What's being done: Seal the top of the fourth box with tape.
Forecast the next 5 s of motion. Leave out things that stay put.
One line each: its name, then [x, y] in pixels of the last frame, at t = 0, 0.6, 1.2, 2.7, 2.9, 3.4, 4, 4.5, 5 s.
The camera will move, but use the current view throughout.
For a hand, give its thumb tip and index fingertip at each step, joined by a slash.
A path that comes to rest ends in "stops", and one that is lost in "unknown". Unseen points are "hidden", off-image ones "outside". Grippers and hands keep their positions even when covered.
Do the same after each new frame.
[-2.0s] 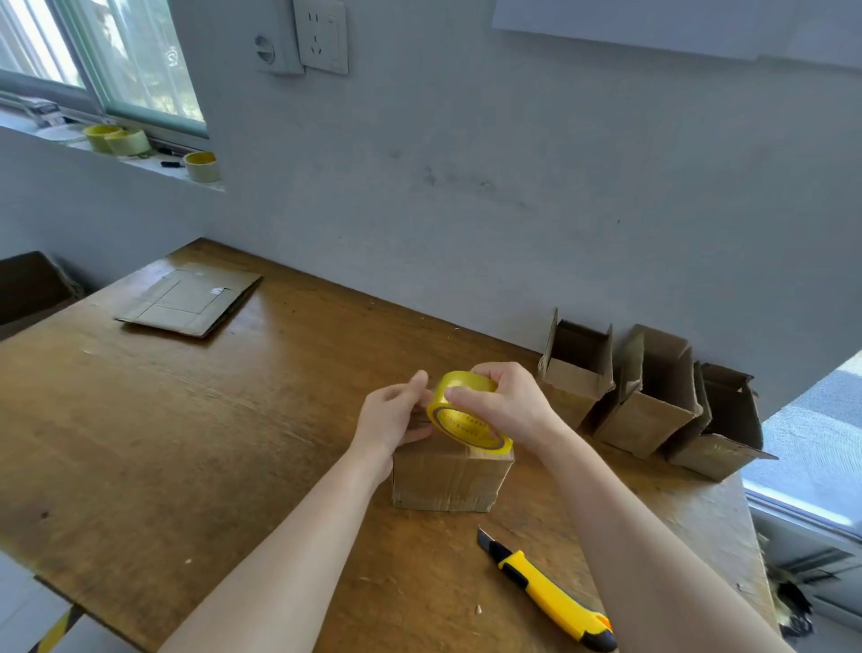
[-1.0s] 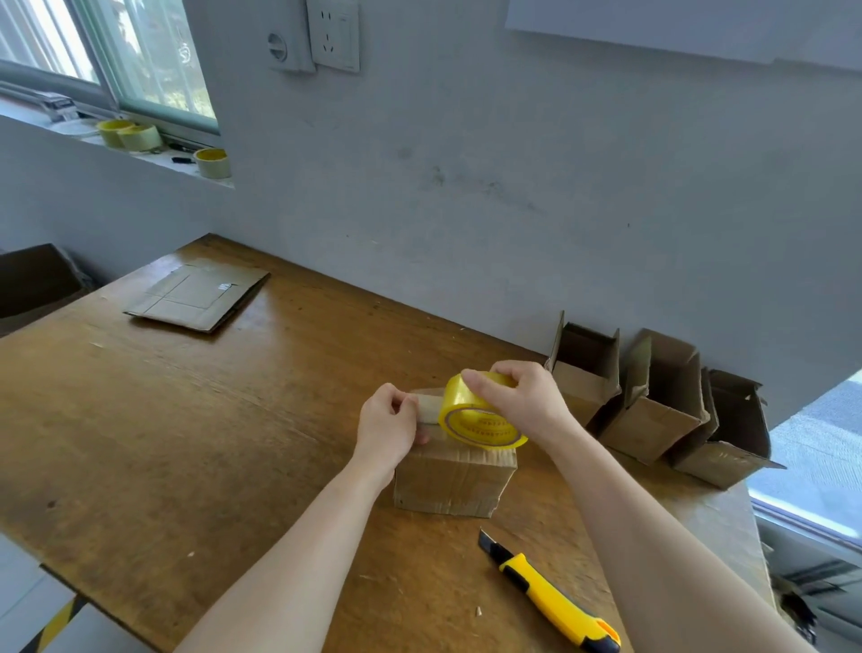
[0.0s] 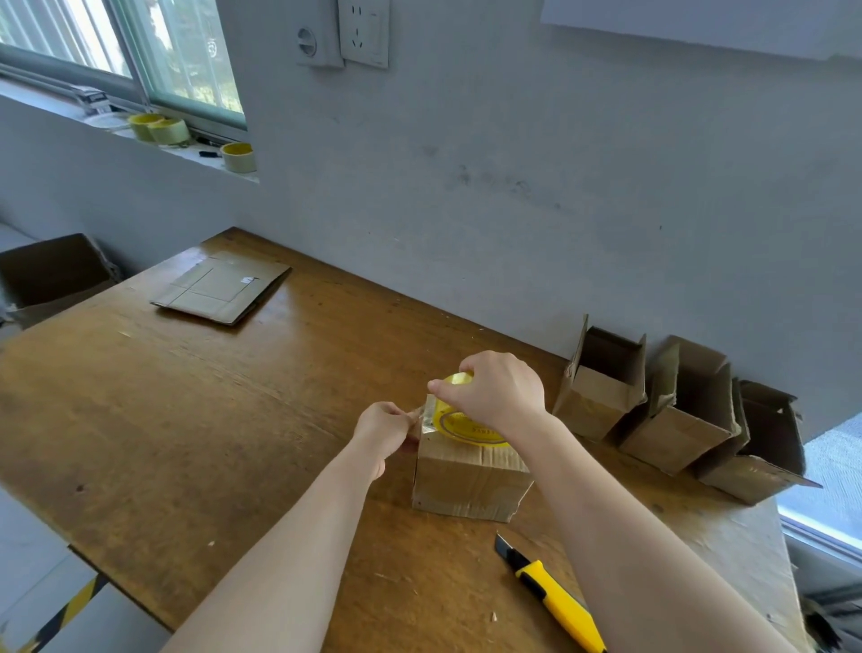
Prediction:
yellow tape roll: [469, 412] [470, 413] [477, 415] [490, 413] [492, 413] [486, 442] [533, 463] [589, 502] [589, 509]
small cardboard box: [470, 469] [470, 469] [476, 471] [492, 467] [493, 468] [483, 506] [481, 507] [481, 499] [481, 499]
left hand: [415, 411]/[414, 424] [413, 418]/[409, 411] [418, 418]/[422, 390] [456, 406]/[461, 390] [452, 406]/[463, 398] [452, 437]/[459, 440] [441, 432]/[449, 432] stops
right hand: [431, 370]/[460, 358] [434, 370]/[461, 360] [440, 372]/[467, 365] [466, 376]/[493, 409] [467, 377]/[497, 408] [463, 400]/[488, 430] [508, 421]/[518, 441] [537, 451]/[572, 471] [530, 460]/[567, 475]

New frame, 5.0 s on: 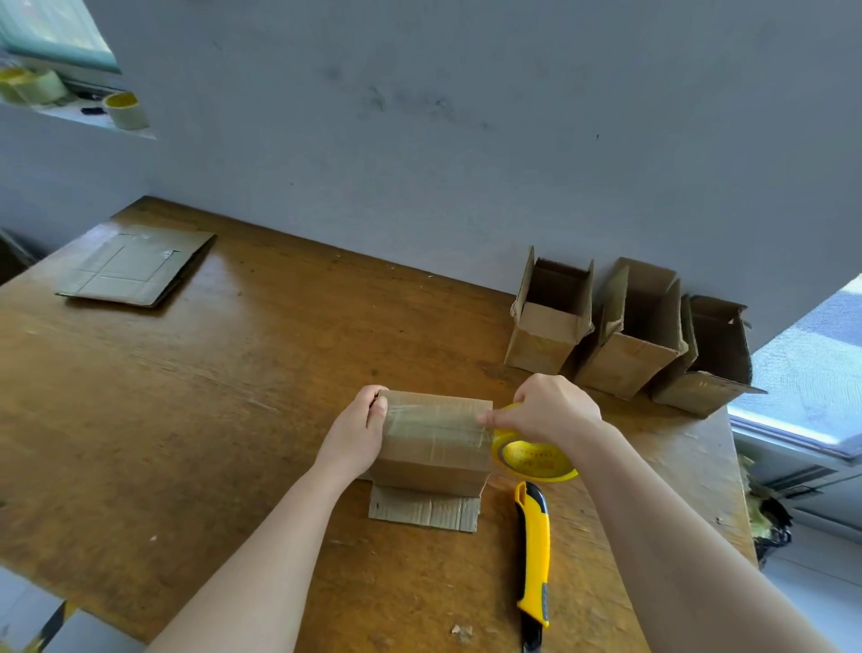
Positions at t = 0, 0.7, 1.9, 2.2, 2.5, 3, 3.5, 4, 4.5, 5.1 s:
yellow tape roll: [535, 448] [533, 466] [424, 521] [422, 520] [416, 499] [416, 496] [415, 497] [411, 490] [393, 489] [348, 497]
small cardboard box: [431, 452] [430, 451] [360, 396] [357, 395] [359, 389] [337, 401] stops
yellow and black utility knife: [533, 563] [533, 563] [533, 563] [533, 563] [533, 563] [533, 563] [533, 563] [519, 585] [453, 421] [356, 400]
left hand: [382, 393]/[388, 386] [396, 395]/[386, 377] [389, 391]/[378, 351] [404, 410]/[379, 349] [404, 419]/[381, 351] [369, 383]/[344, 356] [399, 450]/[402, 450] [402, 447]/[400, 442] [391, 439]/[386, 437] [354, 439]/[350, 442]
right hand: [472, 409]/[514, 418] [473, 426]/[511, 434] [389, 457]/[413, 485] [386, 446]/[415, 478] [385, 455]/[410, 451] [389, 469]/[402, 467] [410, 469]/[412, 472] [508, 532]/[531, 502] [453, 414]/[454, 386] [395, 431]/[398, 398]

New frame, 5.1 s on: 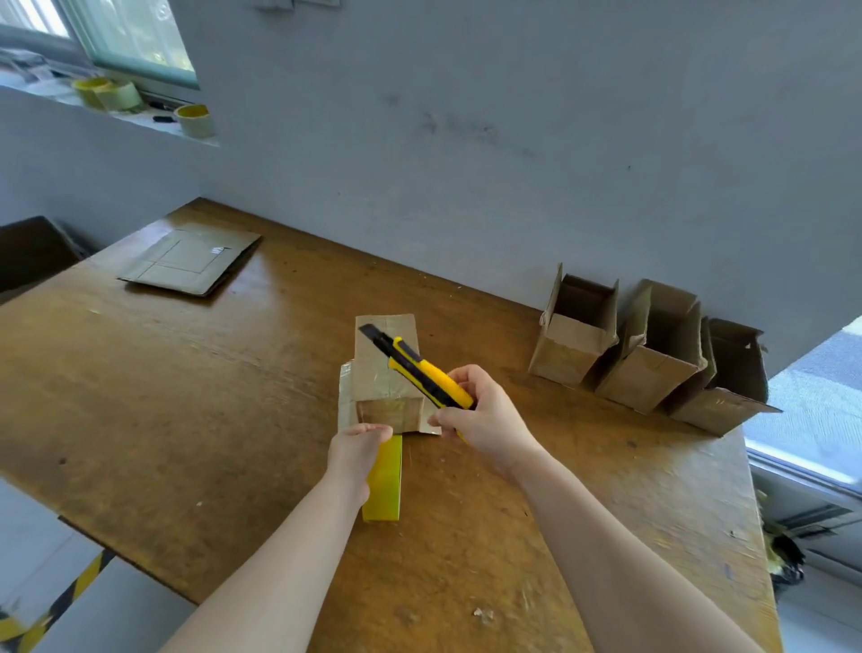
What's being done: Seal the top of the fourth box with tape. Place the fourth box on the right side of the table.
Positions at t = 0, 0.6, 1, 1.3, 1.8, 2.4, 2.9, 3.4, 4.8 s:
yellow tape roll: [382, 478] [375, 485] [370, 488] [370, 491] [365, 491] [360, 494] [351, 501] [317, 497] [329, 509]
small cardboard box: [388, 377] [388, 377] [388, 377] [388, 377] [388, 377] [372, 367] [371, 372] [374, 380] [372, 364]
yellow and black utility knife: [423, 370] [439, 417] [445, 420] [435, 425] [454, 479] [458, 498] stops
left hand: [390, 426]/[388, 428] [384, 433]/[385, 433] [385, 437]/[385, 436] [384, 439]/[381, 439] [386, 439]/[389, 442] [377, 431]/[373, 429] [373, 442]/[368, 440] [380, 505]/[358, 425] [380, 410]/[335, 349]
right hand: [436, 415]/[441, 386] [428, 413]/[444, 411] [436, 414]/[453, 415] [430, 417]/[452, 420] [459, 494]/[464, 466] [366, 414]/[378, 355] [368, 426]/[380, 374] [391, 425]/[384, 365] [429, 403]/[456, 364]

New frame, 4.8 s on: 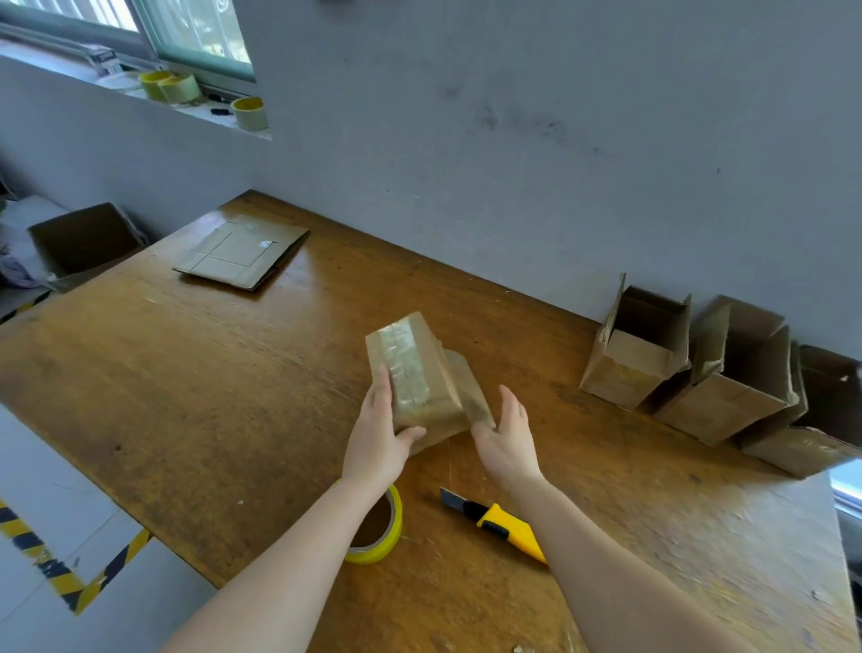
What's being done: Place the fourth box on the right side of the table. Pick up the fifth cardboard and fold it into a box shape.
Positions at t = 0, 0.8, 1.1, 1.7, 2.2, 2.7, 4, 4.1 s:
small cardboard box: [422, 381] [469, 383] [456, 386] [502, 357] [556, 333] [568, 325] stops
left hand: [424, 423]/[380, 357] [427, 403]/[413, 385] [408, 397]/[408, 397] [466, 345]/[459, 325] [516, 314]/[517, 299] [528, 314]/[523, 277] [106, 311]/[119, 300] [89, 305]/[102, 294]
right hand: [475, 420]/[505, 379] [458, 413]/[451, 390] [454, 414]/[458, 381] [538, 370]/[551, 352] [576, 338]/[585, 330] [582, 335]/[611, 317] [204, 314]/[218, 285] [184, 308]/[198, 282]

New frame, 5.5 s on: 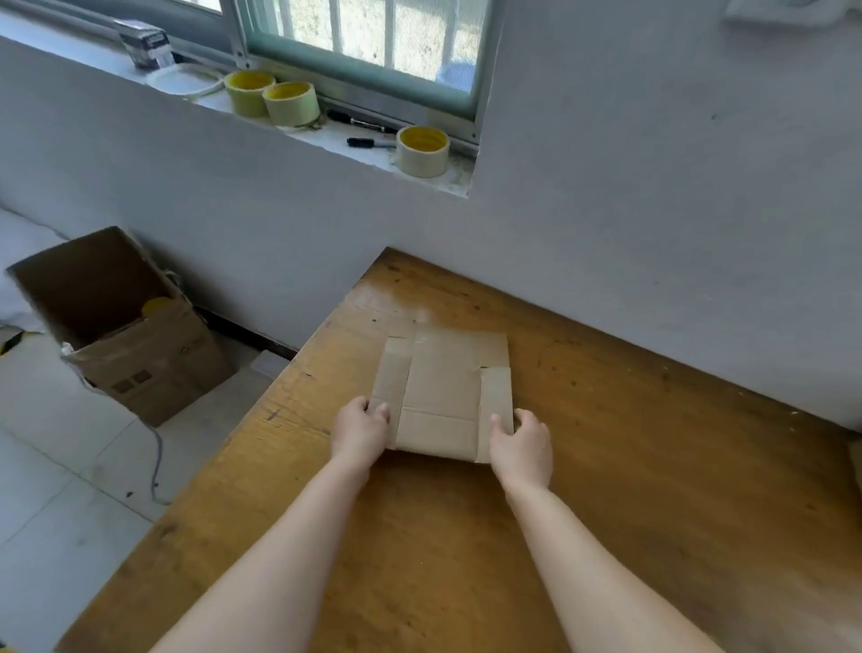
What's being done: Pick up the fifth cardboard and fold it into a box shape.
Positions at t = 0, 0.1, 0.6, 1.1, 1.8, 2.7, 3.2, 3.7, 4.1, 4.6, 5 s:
foldable cardboard box with white sticker: [442, 394] [447, 403] [640, 520] outside outside outside outside outside outside outside outside
left hand: [385, 401]/[377, 404] [386, 417]/[389, 419] [576, 581]/[591, 585] outside outside outside outside outside outside outside outside
right hand: [498, 411]/[520, 403] [514, 426]/[529, 412] [781, 618]/[782, 588] outside outside outside outside outside outside outside outside

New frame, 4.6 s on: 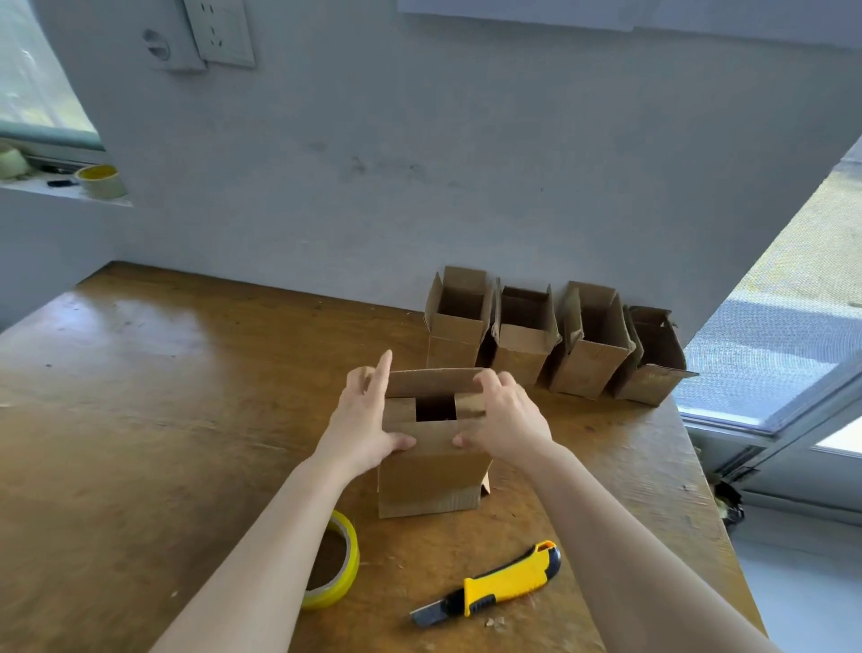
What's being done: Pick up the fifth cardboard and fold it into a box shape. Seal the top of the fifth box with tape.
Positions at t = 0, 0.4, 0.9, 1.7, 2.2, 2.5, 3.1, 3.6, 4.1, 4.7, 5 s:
yellow tape roll: [322, 559] [322, 559] [322, 559] [402, 468] [432, 412] [435, 400] [439, 395] [444, 388] [463, 391] [459, 395] [441, 395]
foldable cardboard box with white sticker: [434, 444] [428, 452] [426, 457] [447, 472] [433, 481] [446, 462] stops
left hand: [414, 434]/[390, 352] [409, 428]/[404, 404] [359, 435]/[354, 418] [416, 471]/[431, 412] [447, 399]/[416, 366] [444, 381]/[410, 363] [410, 365]/[412, 370] [396, 377]/[403, 379] [400, 393]/[411, 399] [377, 413]/[388, 420] [367, 426]/[380, 426]
right hand: [451, 433]/[472, 372] [446, 416]/[446, 405] [451, 424]/[449, 418] [450, 424]/[445, 411] [450, 443]/[444, 411] [416, 434]/[433, 402] [429, 412]/[436, 372] [421, 387]/[442, 357] [435, 357]/[445, 362] [415, 376]/[442, 372] [394, 377]/[420, 366]

